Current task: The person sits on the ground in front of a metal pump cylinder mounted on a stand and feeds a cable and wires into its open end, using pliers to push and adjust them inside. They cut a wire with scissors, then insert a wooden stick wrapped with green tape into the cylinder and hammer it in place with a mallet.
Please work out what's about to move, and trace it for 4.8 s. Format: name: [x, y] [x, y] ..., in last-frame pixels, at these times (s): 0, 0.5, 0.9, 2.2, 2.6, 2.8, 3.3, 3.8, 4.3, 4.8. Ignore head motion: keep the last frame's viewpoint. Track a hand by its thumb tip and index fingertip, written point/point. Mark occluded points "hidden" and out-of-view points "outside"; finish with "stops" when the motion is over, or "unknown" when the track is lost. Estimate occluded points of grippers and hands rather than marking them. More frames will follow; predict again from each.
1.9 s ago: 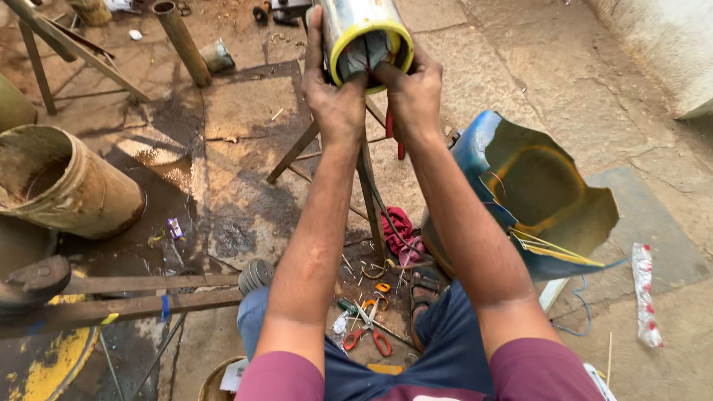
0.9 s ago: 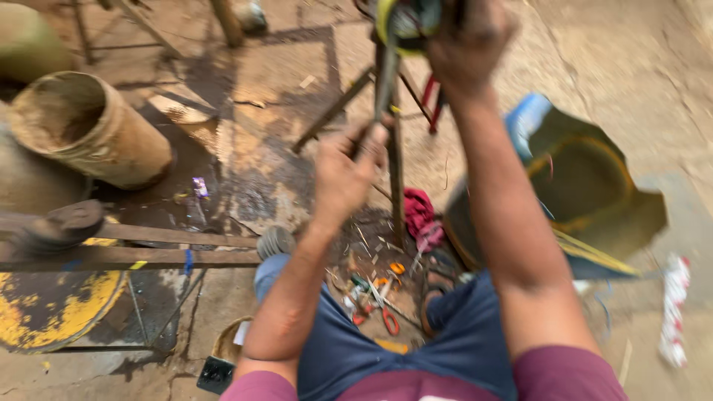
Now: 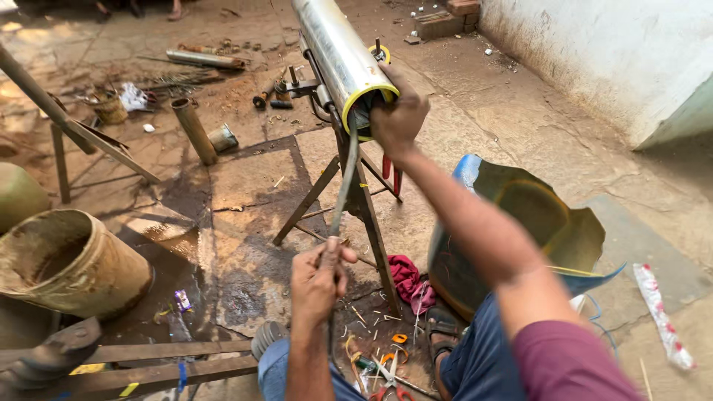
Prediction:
dark grey cable: [339, 217] [394, 212] hidden hidden hidden hidden [448, 196] stops
wooden stick with green tape: hidden hidden hidden [550, 366] [550, 366] [550, 366] [550, 366] [488, 333] [428, 257] [436, 216]
red and blue mallet: hidden hidden hidden outside outside outside [515, 398] [539, 358] [689, 381] outside
left hand: [334, 243]/[353, 262] [387, 232]/[399, 237] [332, 235]/[341, 233] [376, 317]/[374, 317] unknown
right hand: [383, 91]/[382, 64] [400, 117]/[404, 87] [374, 361]/[364, 343] outside outside outside outside outside/[556, 366] outside/[546, 382] outside

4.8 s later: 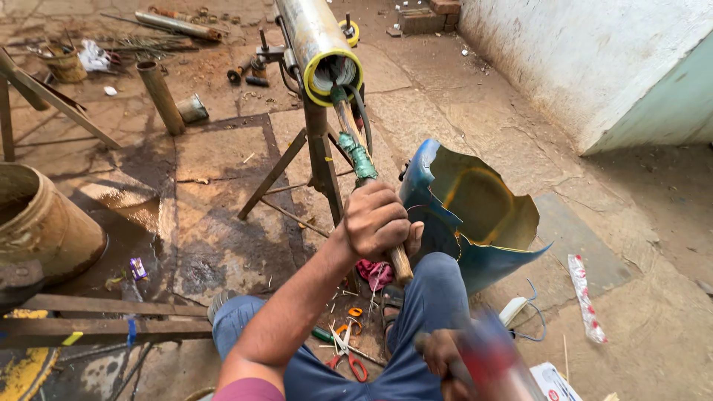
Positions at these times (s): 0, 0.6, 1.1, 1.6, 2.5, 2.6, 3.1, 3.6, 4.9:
wooden stick with green tape: [368, 178] [368, 174] [341, 166] [332, 160] [367, 159] [366, 155] [367, 148] [384, 146] [353, 157]
red and blue mallet: [481, 359] [438, 338] [417, 329] [409, 344] [452, 389] [433, 348] [412, 273] [302, 234] [433, 211]
left hand: [421, 214]/[398, 229] [418, 215]/[396, 226] [406, 217]/[378, 219] [381, 225]/[357, 219] [414, 221]/[382, 219] [413, 219]/[381, 219] [433, 195]/[396, 195] [455, 174]/[426, 192] [385, 225]/[402, 202]
right hand: [454, 376]/[438, 363] [407, 344]/[414, 335] [402, 357]/[413, 350] [390, 332]/[402, 329] [426, 367]/[426, 361] [429, 349]/[427, 347] [385, 252]/[394, 249] [320, 265]/[328, 258] [397, 238]/[390, 241]

